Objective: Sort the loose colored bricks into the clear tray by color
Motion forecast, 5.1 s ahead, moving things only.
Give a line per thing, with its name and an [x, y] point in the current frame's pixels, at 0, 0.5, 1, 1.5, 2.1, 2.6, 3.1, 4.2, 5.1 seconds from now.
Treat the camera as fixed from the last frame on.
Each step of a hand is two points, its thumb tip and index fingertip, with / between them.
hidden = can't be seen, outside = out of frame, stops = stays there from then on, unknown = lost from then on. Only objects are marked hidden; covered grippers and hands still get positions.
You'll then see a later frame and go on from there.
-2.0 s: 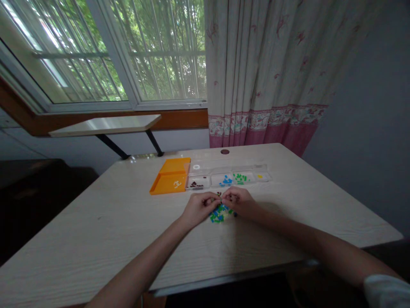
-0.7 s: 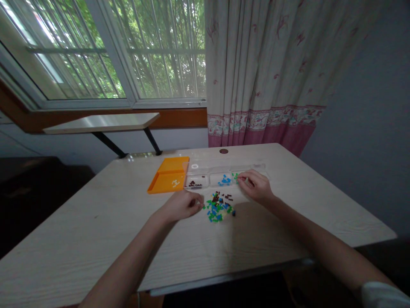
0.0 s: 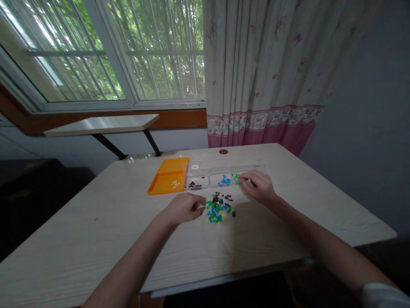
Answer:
small green brick: hidden hidden [209, 203] [218, 206] [218, 206] [223, 196] [237, 178] [237, 179] hidden
left hand: [201, 209]/[205, 206] [201, 208]/[203, 208] [206, 206]/[208, 206] [213, 210]/[215, 208] [214, 209]/[216, 208] [211, 203]/[213, 202] [206, 204]/[209, 202] [207, 208]/[208, 211] [207, 208]/[209, 211]
right hand: [242, 180]/[240, 180] [241, 177]/[239, 176] [229, 192]/[225, 192] [221, 209]/[218, 206] [221, 210]/[219, 207] [225, 199]/[224, 198] [239, 181]/[238, 179] [239, 182]/[236, 180] [238, 180]/[239, 183]

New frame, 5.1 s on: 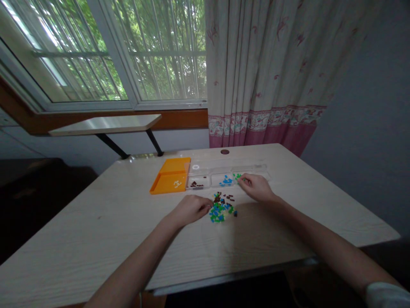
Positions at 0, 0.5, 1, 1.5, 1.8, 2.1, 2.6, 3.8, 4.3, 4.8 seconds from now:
small blue brick: hidden hidden hidden [220, 204] [221, 204] [221, 203] [239, 182] [235, 179] hidden hidden
left hand: [209, 207]/[211, 211] [212, 207]/[210, 210] [212, 208]/[210, 211] [217, 206]/[217, 206] [218, 206]/[218, 206] [219, 206]/[219, 206] [209, 200]/[208, 201] [206, 198]/[209, 195] [207, 195]/[206, 196] [218, 194]/[217, 199]
right hand: [240, 180]/[241, 183] [226, 203]/[227, 204] [226, 204]/[228, 206] [225, 208]/[222, 206] [224, 207]/[221, 206] [224, 207]/[222, 206] [241, 183]/[238, 181] [238, 181]/[237, 180] [234, 177]/[232, 175] [222, 200]/[220, 198]

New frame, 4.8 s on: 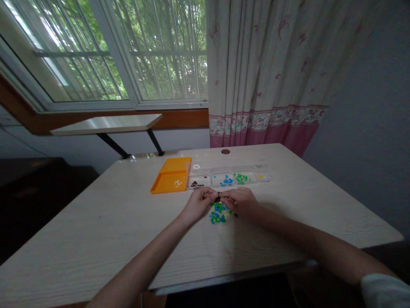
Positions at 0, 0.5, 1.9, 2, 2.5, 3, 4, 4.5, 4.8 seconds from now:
small yellow brick: hidden [220, 197] [233, 182] [235, 180] [235, 180] [235, 180] [265, 169] hidden hidden
left hand: [219, 194]/[217, 199] [222, 196]/[218, 201] [208, 195]/[210, 195] [208, 195]/[212, 192] [208, 198]/[213, 195] [207, 197]/[210, 195] [209, 198]/[208, 199] [217, 196]/[217, 199] [221, 198]/[219, 201]
right hand: [223, 201]/[220, 198] [223, 200]/[223, 199] [235, 185]/[233, 185] [238, 183]/[235, 182] [238, 183]/[236, 182] [238, 183]/[236, 182] [267, 170]/[267, 169] [233, 189]/[230, 187] [224, 200]/[221, 198]

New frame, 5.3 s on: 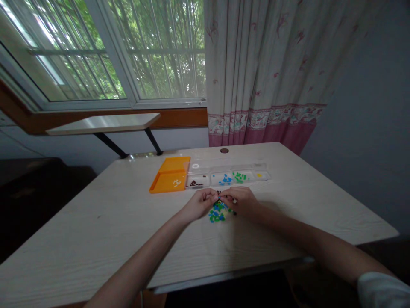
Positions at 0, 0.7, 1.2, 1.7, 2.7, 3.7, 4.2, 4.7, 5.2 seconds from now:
small blue brick: [219, 196] [229, 186] [234, 179] [235, 179] hidden hidden hidden hidden hidden
bright green brick: hidden hidden hidden hidden [215, 196] [218, 198] [230, 182] [235, 180] [235, 179]
left hand: [221, 198]/[218, 201] [212, 200]/[212, 202] [210, 203]/[212, 203] [210, 202]/[211, 204] [211, 200]/[212, 201] [215, 203]/[216, 204] [211, 205]/[212, 205] [224, 218]/[227, 213] [225, 218]/[230, 213]
right hand: [223, 199]/[220, 197] [232, 187]/[230, 186] [237, 182]/[235, 179] [237, 181]/[235, 179] [226, 187]/[224, 185] [221, 201]/[219, 198] [232, 185]/[230, 183] [235, 183]/[232, 180] [236, 181]/[234, 178]

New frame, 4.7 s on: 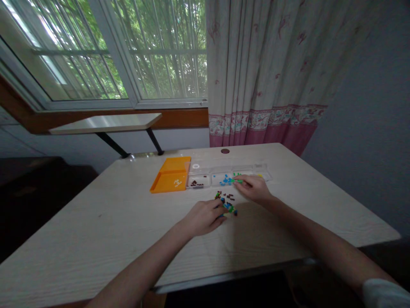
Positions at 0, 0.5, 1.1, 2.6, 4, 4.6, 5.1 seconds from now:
small white brick: hidden hidden hidden [220, 198] [220, 197] [208, 187] [208, 187]
left hand: [224, 219]/[227, 213] [226, 219]/[230, 213] [224, 214]/[225, 214] [220, 199]/[219, 197] [219, 200]/[220, 197] [207, 190]/[208, 189] [207, 190]/[207, 189]
right hand: [235, 183]/[233, 180] [237, 182]/[235, 179] [238, 180]/[236, 177] [224, 199]/[222, 198] [224, 199]/[223, 199] [242, 207]/[233, 209] [240, 210]/[234, 210]

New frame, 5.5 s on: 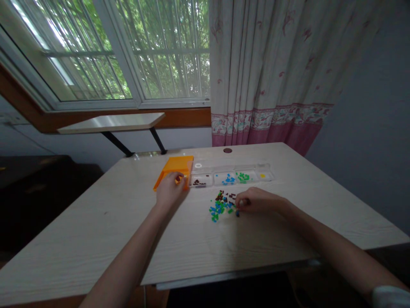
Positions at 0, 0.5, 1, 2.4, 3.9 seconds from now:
small white brick: hidden hidden [230, 195] [224, 196] [205, 180]
left hand: [186, 178]/[184, 178] [184, 179]/[184, 178] [217, 199]/[219, 197] [222, 199]/[224, 197] [203, 184]/[203, 182]
right hand: [242, 209]/[239, 209] [241, 210]/[238, 208] [231, 199]/[230, 200] [227, 200]/[226, 198] [244, 210]/[238, 211]

